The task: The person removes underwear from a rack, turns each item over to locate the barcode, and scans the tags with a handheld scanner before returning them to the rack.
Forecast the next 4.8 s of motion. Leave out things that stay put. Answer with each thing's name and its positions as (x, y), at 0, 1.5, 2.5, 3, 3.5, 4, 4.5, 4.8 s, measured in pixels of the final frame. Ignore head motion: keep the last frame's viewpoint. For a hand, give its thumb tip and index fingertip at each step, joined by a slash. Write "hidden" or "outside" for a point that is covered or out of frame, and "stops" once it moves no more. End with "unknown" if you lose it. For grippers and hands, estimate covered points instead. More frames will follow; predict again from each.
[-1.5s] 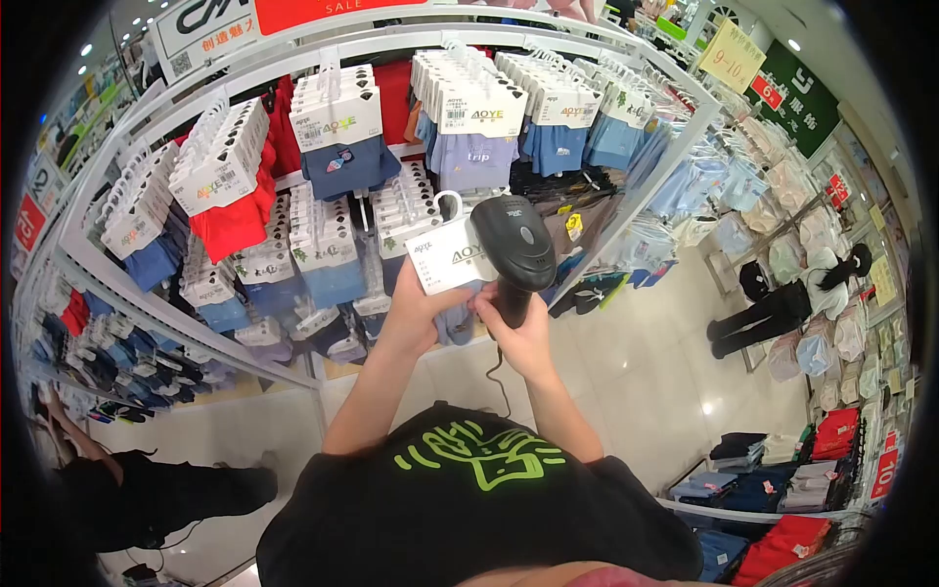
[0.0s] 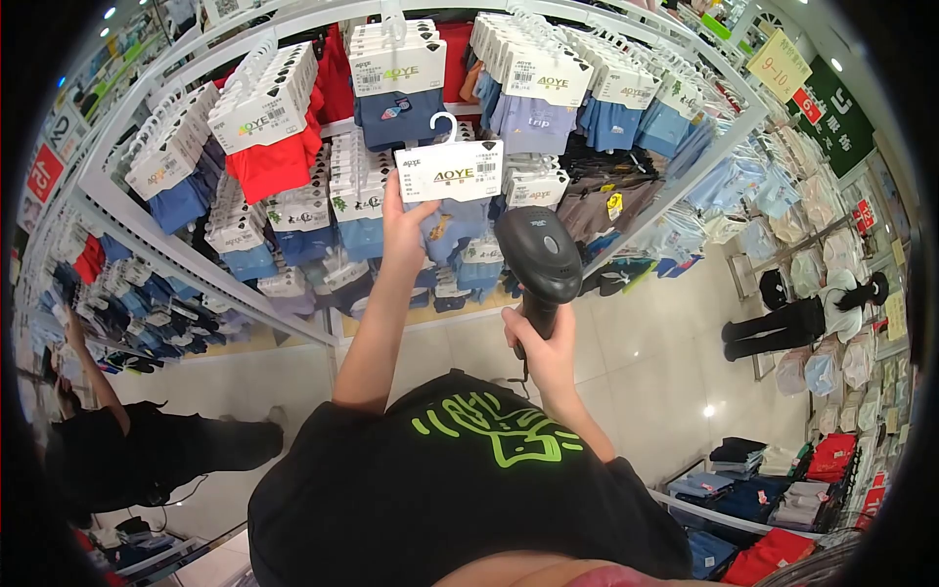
black handheld barcode scanner: (538, 261) (532, 324) (514, 331) (533, 336) (606, 326) (613, 210) (614, 162) (618, 180)
blue underwear pack with yellow print: (450, 192) (402, 108) (397, 102) stops
lavender underwear pack with 'trip' print: (540, 103) (540, 103) (540, 103) (547, 105) (558, 211) (526, 277) (503, 230) (494, 224)
left hand: (438, 201)/(417, 165) (385, 120)/(364, 87) (410, 120)/(378, 118) (541, 91)/(513, 72) (547, 182)/(526, 161) (523, 246)/(508, 225) (472, 289)/(473, 228) (452, 299)/(456, 246)
right hand: (506, 313)/(521, 289) (533, 359)/(541, 349) (525, 366)/(532, 350) (539, 369)/(546, 354) (574, 349)/(584, 331) (578, 259)/(590, 238) (551, 193)/(572, 188) (548, 199)/(569, 188)

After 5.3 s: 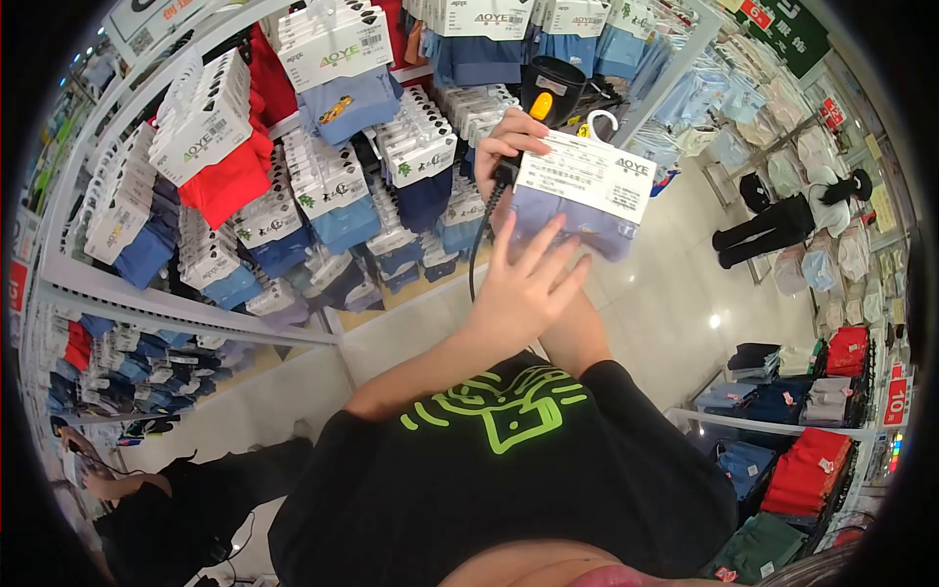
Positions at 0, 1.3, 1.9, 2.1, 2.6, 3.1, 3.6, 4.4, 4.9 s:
black handheld barcode scanner: (547, 95) (551, 102) (603, 99) (598, 96) (595, 98) (634, 77) (569, 96) (518, 147) (497, 162)
lavender underwear pack with 'trip' print: (581, 195) (622, 204) (553, 120) (538, 130) (511, 139) (514, 100) (490, 150) (448, 228) (427, 254)
left hand: (556, 289)/(580, 258) (613, 122)/(609, 138) (580, 145)/(545, 110) (531, 141)/(526, 131) (450, 131)/(443, 120) (521, 139)/(495, 101) (474, 147)/(468, 129) (411, 205)/(404, 201) (384, 224)/(376, 222)
right hand: (543, 123)/(544, 133) (567, 192)/(545, 175) (578, 120)/(555, 115) (576, 119)/(557, 113) (563, 122)/(563, 115) (568, 91)/(590, 84) (519, 142)/(541, 124) (489, 205)/(490, 187) (481, 225)/(476, 204)

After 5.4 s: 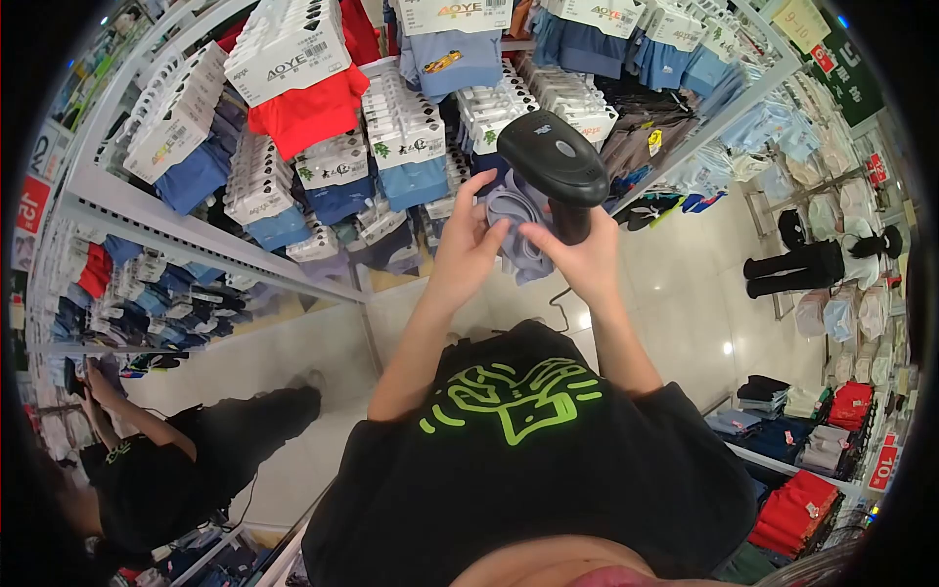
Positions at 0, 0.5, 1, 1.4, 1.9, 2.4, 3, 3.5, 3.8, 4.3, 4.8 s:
black handheld barcode scanner: (556, 166) (570, 162) (628, 188) (622, 205) (631, 247) (630, 251) (638, 266) (598, 193) (532, 217) (503, 357) (594, 223)
lavender underwear pack with 'trip' print: (518, 227) (510, 257) (532, 225) (521, 226) (517, 231) (513, 233) (515, 239) (513, 231) (523, 268) (509, 266) (493, 223)
left hand: (509, 215)/(499, 177) (487, 212)/(477, 199) (496, 230)/(491, 220) (462, 206)/(478, 190) (444, 204)/(450, 186) (438, 211)/(449, 182) (446, 221)/(458, 186) (501, 255)/(476, 254) (516, 276)/(531, 258) (487, 243)/(497, 218) (497, 226)/(509, 184)
right hand: (530, 223)/(549, 196) (546, 224)/(545, 201) (541, 232)/(577, 202) (544, 238)/(584, 210) (543, 263)/(571, 249) (542, 264)/(572, 249) (545, 272)/(573, 262) (553, 224)/(569, 210) (550, 237)/(563, 210) (535, 312)/(535, 305) (578, 252)/(600, 207)

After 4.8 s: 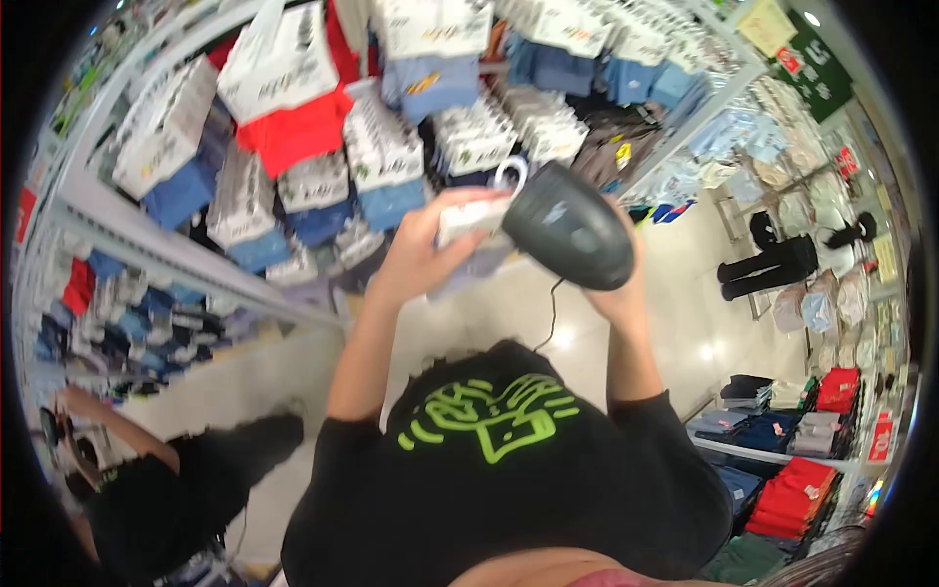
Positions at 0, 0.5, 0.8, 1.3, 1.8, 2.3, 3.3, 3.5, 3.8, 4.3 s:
black handheld barcode scanner: (569, 227) (558, 248) (571, 239) (649, 125) (613, 210) (599, 217) (580, 239) (561, 243) (518, 266) (480, 289)
lavender underwear pack with 'trip' print: (474, 235) (475, 230) (506, 284) (550, 191) (516, 155) (528, 149) (449, 60) (440, 62) stops
left hand: (479, 235)/(490, 194) (459, 237)/(417, 146) (513, 296)/(519, 162) (545, 193)/(537, 180) (514, 159)/(505, 149) (527, 156)/(524, 148) (443, 59)/(431, 44) (432, 65)/(421, 53) (421, 160)/(421, 152) (300, 222)/(295, 216)
right hand: (556, 255)/(574, 213) (558, 255)/(567, 224) (582, 247)/(588, 212) (629, 160)/(639, 149) (606, 274)/(603, 257) (602, 287)/(593, 251) (587, 290)/(577, 251) (570, 292)/(560, 256) (529, 304)/(520, 279) (491, 322)/(491, 310)

